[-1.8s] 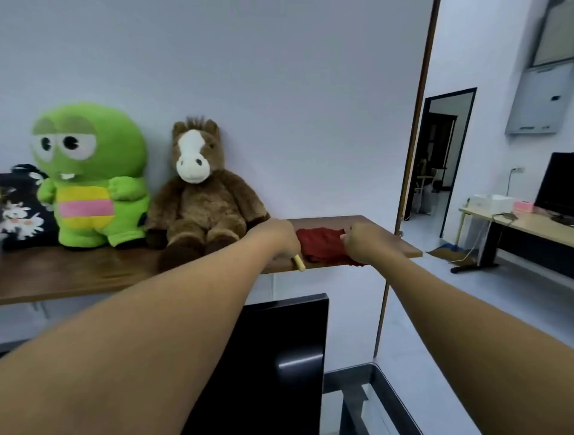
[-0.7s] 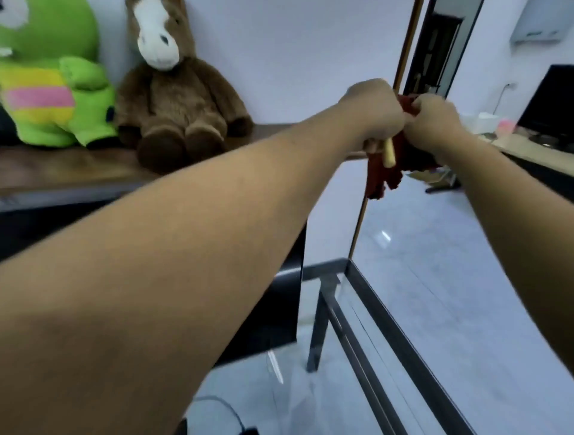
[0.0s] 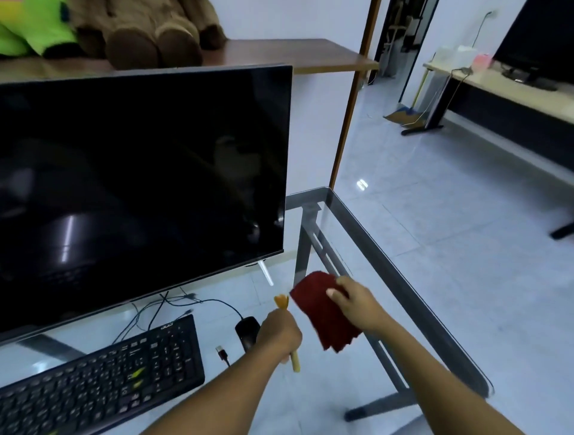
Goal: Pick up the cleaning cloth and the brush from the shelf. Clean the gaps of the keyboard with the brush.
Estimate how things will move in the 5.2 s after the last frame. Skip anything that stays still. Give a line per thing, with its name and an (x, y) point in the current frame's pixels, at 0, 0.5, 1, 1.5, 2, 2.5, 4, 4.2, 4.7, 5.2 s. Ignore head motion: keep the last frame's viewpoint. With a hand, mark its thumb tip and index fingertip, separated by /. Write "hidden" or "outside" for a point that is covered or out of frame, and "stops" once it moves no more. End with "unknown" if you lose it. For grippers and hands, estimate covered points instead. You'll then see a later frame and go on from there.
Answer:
red cleaning cloth: (325, 309) (324, 325) (333, 318) stops
small brush with yellow handle: (288, 332) (289, 335) (281, 320) (67, 356) outside outside outside outside outside outside
left hand: (284, 335)/(286, 339) (298, 349)/(281, 337) (197, 293)/(195, 294) outside outside outside outside outside outside outside
right hand: (328, 291)/(332, 291) (328, 306)/(335, 291) (287, 326)/(293, 322) (79, 353)/(82, 340) outside outside outside outside outside outside

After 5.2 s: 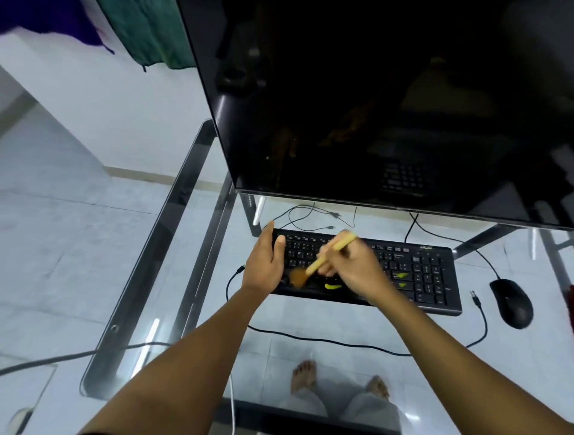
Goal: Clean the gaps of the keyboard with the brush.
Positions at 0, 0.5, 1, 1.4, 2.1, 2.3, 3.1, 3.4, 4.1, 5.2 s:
small brush with yellow handle: (322, 259) (325, 242) (321, 229) (346, 230) (368, 243) (364, 254) (399, 276) (410, 264) (392, 268) (465, 256)
left hand: (280, 236)/(271, 220) (279, 235)/(272, 221) (277, 233)/(274, 223) (276, 234)/(274, 222) (317, 242)/(310, 222) (328, 239)/(322, 222) (344, 241)/(335, 231) (351, 243)/(341, 232) (355, 250)/(347, 230) (387, 257)/(385, 234)
right hand: (326, 247)/(326, 251) (328, 232)/(329, 237) (326, 222)/(326, 227) (348, 229)/(343, 232) (372, 238)/(369, 240) (373, 245)/(370, 247) (405, 263)/(402, 267) (415, 257)/(410, 259) (399, 254)/(398, 258) (470, 252)/(468, 257)

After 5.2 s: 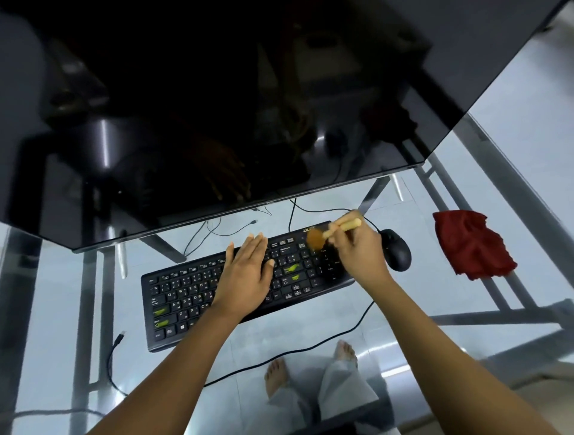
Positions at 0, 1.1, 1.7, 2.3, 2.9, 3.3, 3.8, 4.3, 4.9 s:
small brush with yellow handle: (333, 231) (364, 246) (336, 239) (291, 242) (242, 244) (225, 271) (205, 290) (185, 277) (158, 265)
left hand: (270, 258)/(264, 234) (272, 255)/(266, 234) (272, 256)/(266, 234) (246, 263)/(235, 237) (146, 301)/(136, 282) (146, 309)/(136, 285) (151, 314)/(138, 285) (164, 322)/(132, 290) (193, 336)/(127, 289)
right hand: (336, 226)/(335, 231) (362, 240)/(361, 246) (338, 226)/(338, 231) (295, 236)/(291, 240) (243, 246)/(235, 253) (230, 262)/(225, 269) (205, 278)/(203, 283) (186, 266)/(184, 272) (154, 262)/(147, 269)

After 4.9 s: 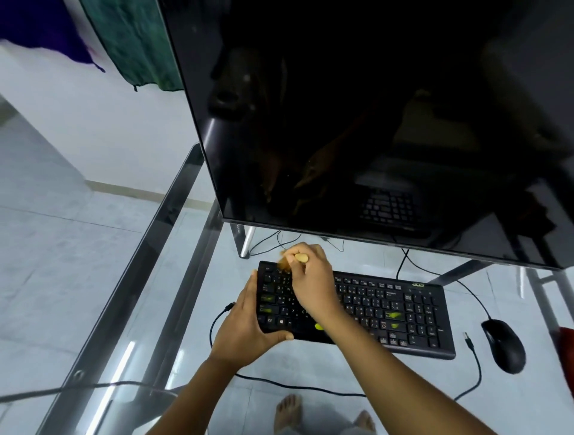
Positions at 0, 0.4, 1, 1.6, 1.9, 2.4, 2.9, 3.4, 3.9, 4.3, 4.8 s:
small brush with yellow handle: (293, 260) (294, 276) (291, 322) (324, 291) (330, 283) (312, 263) (329, 284) (340, 293) (363, 298) (393, 305) (404, 284)
left hand: (296, 335)/(256, 268) (273, 307)/(253, 268) (266, 301)/(255, 270) (268, 302)/(256, 270) (270, 303)/(256, 270) (274, 307)/(256, 270) (273, 307)/(256, 269) (273, 304)/(258, 269) (310, 295)/(300, 259) (329, 287)/(321, 256) (328, 295)/(318, 267)
right hand: (291, 256)/(284, 259) (299, 272)/(293, 276) (289, 319)/(286, 323) (324, 283)/(321, 288) (329, 278)/(326, 283) (312, 260)/(305, 260) (332, 284)/(324, 283) (343, 293)/(336, 291) (368, 295)/(362, 294) (398, 303)/(393, 303) (406, 280)/(402, 283)

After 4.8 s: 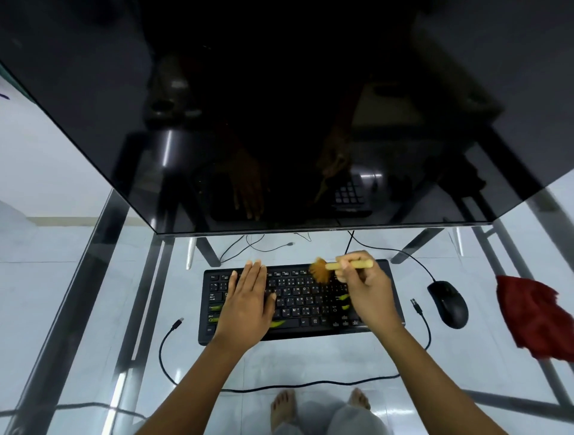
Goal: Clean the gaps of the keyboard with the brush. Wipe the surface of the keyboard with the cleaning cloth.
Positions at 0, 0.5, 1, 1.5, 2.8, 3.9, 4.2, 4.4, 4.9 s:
red cleaning cloth: (536, 317) (536, 317) (536, 317) (536, 317) (536, 317) (548, 313) (545, 317) (527, 306) (377, 285)
small brush with yellow handle: (341, 266) (337, 295) (315, 289) (295, 285) (393, 313) (485, 309) stops
left hand: (274, 291)/(264, 264) (273, 292)/(264, 266) (273, 292)/(264, 266) (286, 306)/(268, 262) (363, 323)/(334, 259) (484, 294)/(469, 258) (486, 290)/(471, 257) (468, 286)/(447, 251) (357, 308)/(323, 251)
right hand: (342, 262)/(338, 266) (339, 284)/(336, 288) (316, 285)/(311, 287) (300, 275)/(295, 279) (401, 304)/(398, 307) (518, 304)/(522, 294) (517, 296)/(522, 285) (518, 285)/(519, 279) (368, 295)/(355, 280)

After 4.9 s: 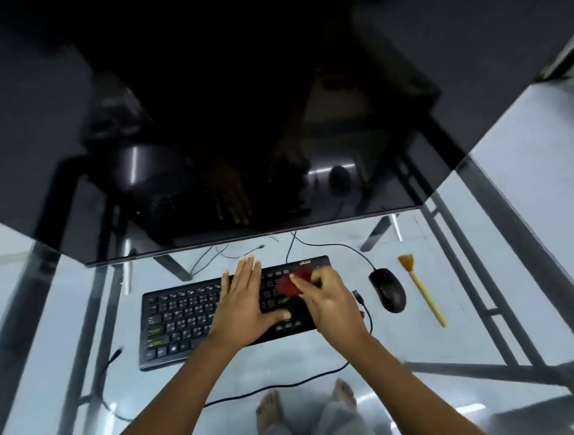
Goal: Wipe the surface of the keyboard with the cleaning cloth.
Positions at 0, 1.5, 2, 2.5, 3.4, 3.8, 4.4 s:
red cleaning cloth: (305, 285) (310, 286) (302, 295) (308, 289) (308, 328) (338, 328) (321, 297)
left hand: (292, 310)/(258, 257) (270, 335)/(242, 268) stops
right hand: (290, 298)/(287, 283) (297, 268)/(299, 254) (280, 302)/(274, 278) (310, 264)/(310, 255) (282, 343)/(290, 323) (340, 315)/(339, 301) (324, 269)/(326, 259)

